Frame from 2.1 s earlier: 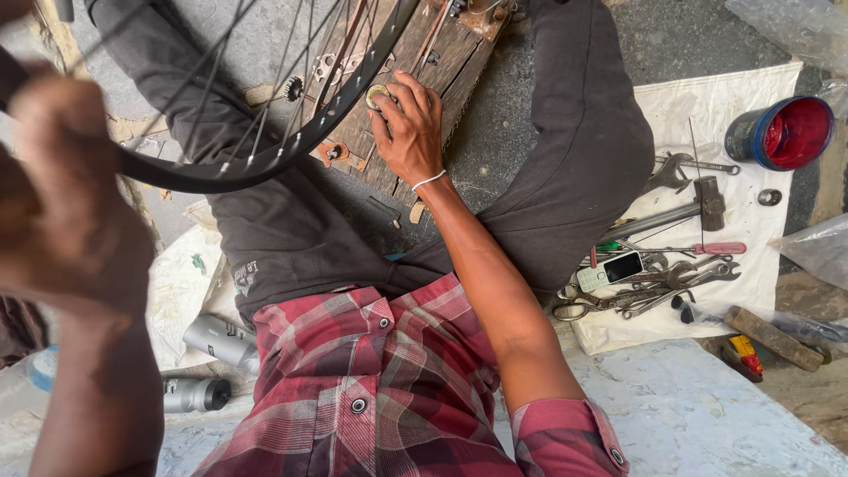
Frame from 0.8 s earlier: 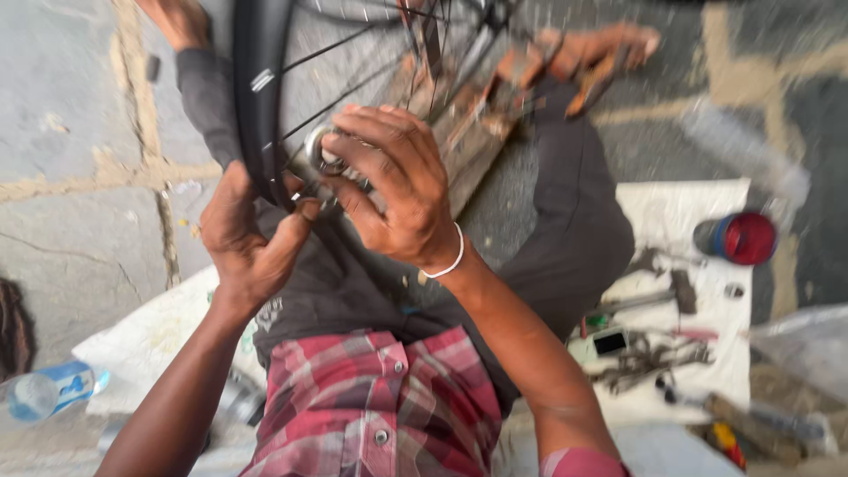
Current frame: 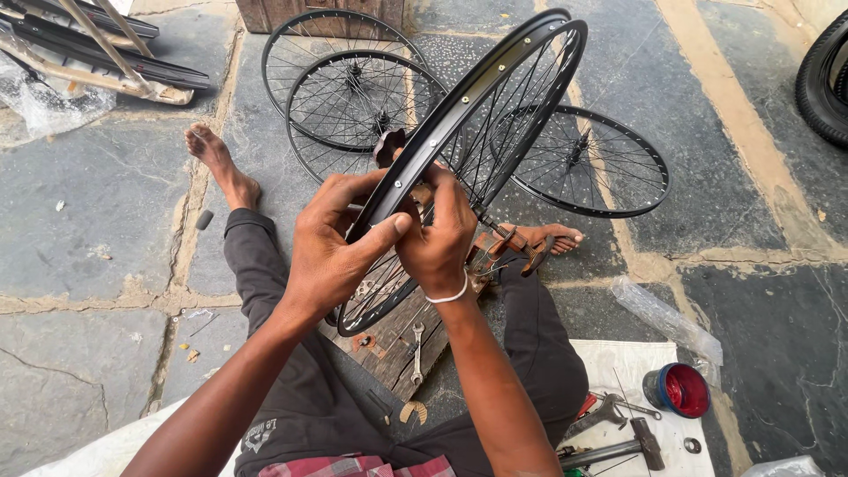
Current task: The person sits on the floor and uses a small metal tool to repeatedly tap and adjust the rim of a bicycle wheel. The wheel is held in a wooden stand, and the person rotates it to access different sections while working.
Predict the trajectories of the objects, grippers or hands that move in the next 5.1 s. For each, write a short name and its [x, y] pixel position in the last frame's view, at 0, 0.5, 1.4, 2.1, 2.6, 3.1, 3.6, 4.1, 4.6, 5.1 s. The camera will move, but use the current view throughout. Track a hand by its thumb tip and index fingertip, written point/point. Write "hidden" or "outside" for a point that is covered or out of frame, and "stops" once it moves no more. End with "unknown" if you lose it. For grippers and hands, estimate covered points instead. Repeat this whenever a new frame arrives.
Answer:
black spoked bicycle wheel: [464, 166] [456, 161] [469, 165] [466, 163] [460, 166] [356, 250] [341, 277] [312, 294] stops
small round metal spoke key: [420, 193] [416, 203] [408, 205] [402, 203] [433, 185] [411, 339] [401, 307] stops
left hand: [403, 221]/[389, 175] [405, 212]/[400, 157] [397, 231]/[377, 182] [404, 222]/[397, 175] [429, 184]/[422, 118] [255, 284]/[278, 293] [293, 350]/[288, 361] [312, 350]/[301, 361] [315, 349]/[305, 358] [315, 351]/[303, 364]
right hand: [395, 191]/[418, 159] [399, 204]/[417, 176] [397, 209]/[400, 186] [394, 213]/[411, 178] [419, 168]/[427, 159] [426, 337]/[423, 334] [395, 317]/[400, 309] stops

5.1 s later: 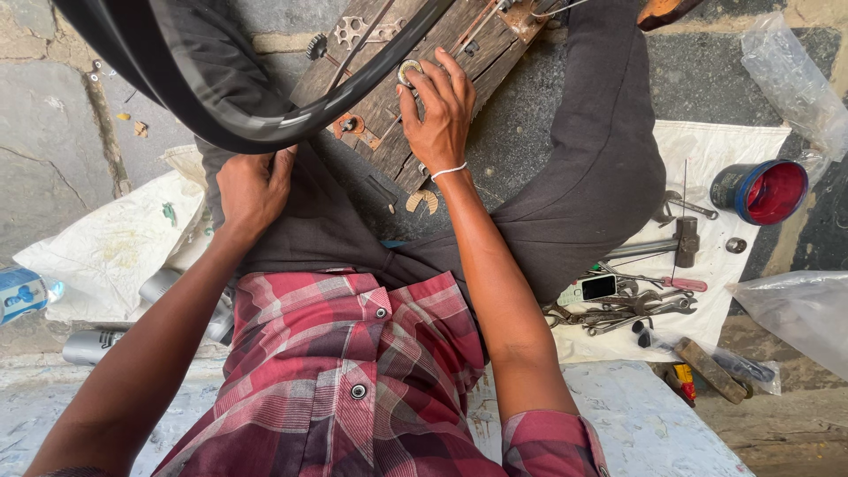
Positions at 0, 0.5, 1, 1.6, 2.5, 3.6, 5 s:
black spoked bicycle wheel: [265, 56] [254, 52] [256, 52] [279, 50] [275, 32] hidden hidden
small round metal spoke key: [411, 73] [405, 72] [406, 72] [409, 72] [409, 69] outside outside
left hand: [292, 143]/[281, 158] [322, 127]/[292, 92] [322, 126]/[307, 101] [221, 61]/[160, 14] [276, 134]/[248, 97] [321, 103]/outside [317, 97]/outside
right hand: [403, 87]/[408, 74] [399, 85]/[404, 72] [401, 86]/[405, 74] [402, 84]/[407, 71] [400, 85]/[407, 68] [318, 29]/outside outside

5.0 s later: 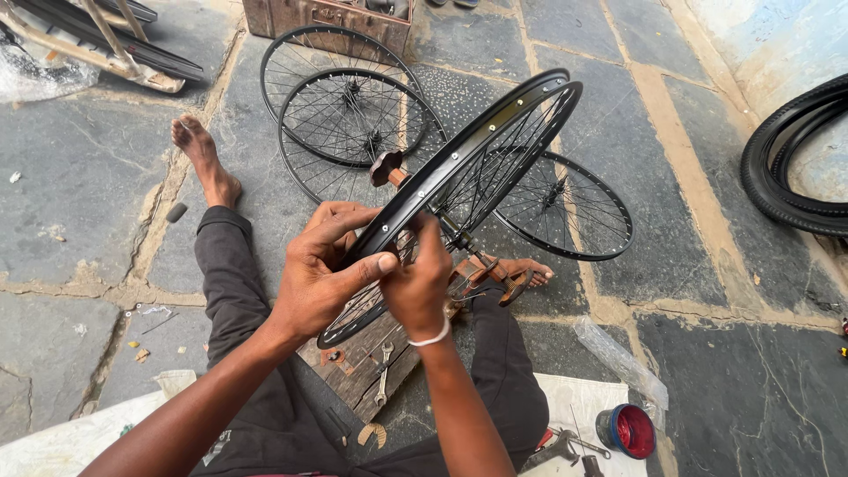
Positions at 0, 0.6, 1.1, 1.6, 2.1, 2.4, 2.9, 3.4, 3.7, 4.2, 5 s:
black spoked bicycle wheel: [450, 205] [439, 214] [430, 218] [481, 210] [476, 215] [476, 216] [476, 214] [473, 215] [421, 199] [445, 205] [414, 183]
small round metal spoke key: [405, 241] [421, 224] [430, 340] [408, 364] [400, 365] [399, 366] [379, 361] [307, 350] [300, 352] [317, 359] [283, 336]
left hand: [389, 262]/[385, 216] [417, 231]/[411, 169] [279, 265]/[283, 269] [361, 294]/[344, 299] stops
right hand: [383, 235]/[400, 218] [428, 214]/[425, 207] [433, 340]/[430, 341] [414, 364]/[412, 364] [407, 362]/[405, 364] [406, 362]/[404, 364] [382, 357]/[379, 360] [284, 345]/[301, 338] [284, 335]/[293, 327] [308, 340]/[313, 324] [269, 321]/[285, 335]

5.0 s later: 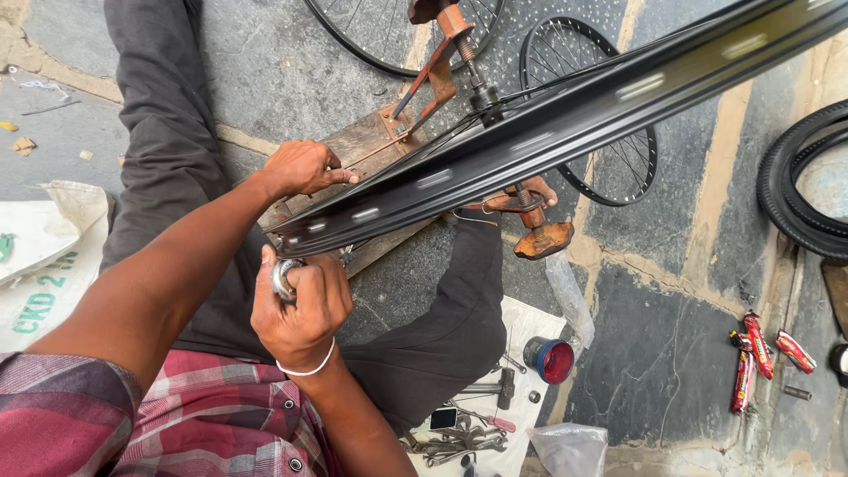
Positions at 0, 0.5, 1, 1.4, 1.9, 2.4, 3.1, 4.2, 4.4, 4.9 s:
black spoked bicycle wheel: [543, 126] [528, 126] [528, 130] [502, 128] [580, 162] [621, 210] [631, 220] [628, 231] [625, 246] [412, 104]
small round metal spoke key: [285, 278] [298, 265] [298, 267] [351, 273] [421, 251] [498, 245] [528, 260] [532, 258] [553, 218] [376, 237]
left hand: [356, 181]/[331, 177] [355, 179]/[332, 174] [354, 179]/[331, 176] [329, 177]/[324, 183] [366, 240]/[352, 205] [458, 224]/[448, 203] [473, 213]/[456, 200] [511, 214]/[478, 213] [592, 224]/[582, 180] [181, 127]/[194, 148]
right hand: [265, 246]/[288, 280] [291, 241]/[301, 229] [290, 242]/[301, 233] [339, 278]/[348, 272] [397, 258]/[433, 236] [457, 265]/[503, 224] [501, 247]/[556, 249] [506, 268]/[545, 254] [545, 232]/[552, 209] [361, 227]/[362, 244]

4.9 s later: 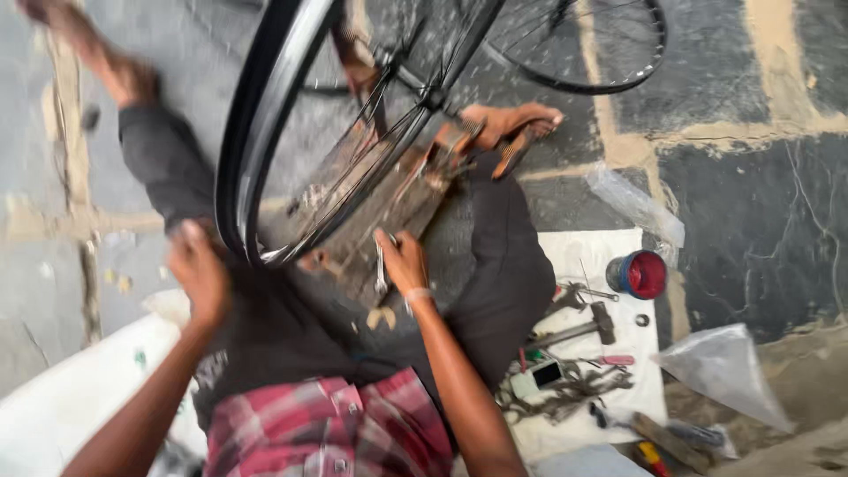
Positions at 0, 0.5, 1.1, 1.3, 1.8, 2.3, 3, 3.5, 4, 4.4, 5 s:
black spoked bicycle wheel: [351, 113] [338, 140] [325, 162] [324, 163] [320, 165] [317, 166] [315, 167] [314, 161] [312, 157] [309, 151] [304, 137]
left hand: [187, 222]/[211, 235] [273, 289]/[247, 301] [267, 287]/[259, 278] [268, 286]/[257, 277] [268, 291]/[256, 277] [270, 293]/[252, 280] [271, 292]/[259, 281] [273, 283]/[261, 261] [301, 265]/[291, 245] [283, 260]/[270, 245] [254, 192]/[223, 159]
right hand: [373, 237]/[387, 252] [357, 226]/[376, 250] [358, 219]/[370, 246] [357, 219]/[369, 245] [358, 219]/[369, 246] [358, 217]/[367, 244] [359, 216]/[367, 243] [359, 216]/[367, 242] [360, 216]/[370, 242] stops

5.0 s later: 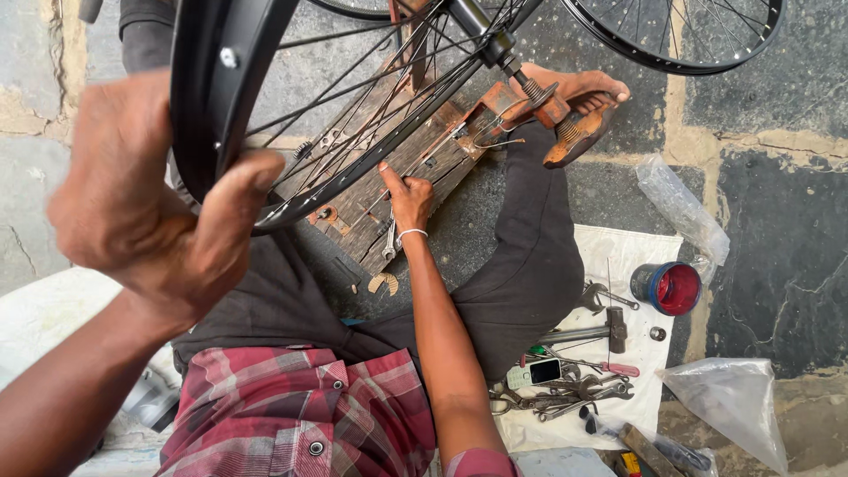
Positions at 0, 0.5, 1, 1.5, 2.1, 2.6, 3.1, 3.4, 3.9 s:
black spoked bicycle wheel: [338, 93] [342, 85] [335, 92] [337, 94] [339, 97] [340, 96] [334, 94] [340, 95] [378, 73]
left hand: [262, 161]/[223, 108] [313, 234]/[287, 193] [259, 231]/[244, 208] [279, 192]/[199, 122] [301, 230]/[285, 195] [260, 228]/[229, 198] [286, 225]/[266, 206] [328, 212]/[318, 183] [320, 220]/[310, 191]
right hand: [384, 165]/[392, 200] [384, 162]/[395, 198] [383, 164]/[391, 198] [382, 164]/[391, 198] [384, 163]/[389, 195] [385, 164]/[390, 195] [385, 162]/[391, 195] [384, 163]/[392, 196] [388, 184]/[404, 205]

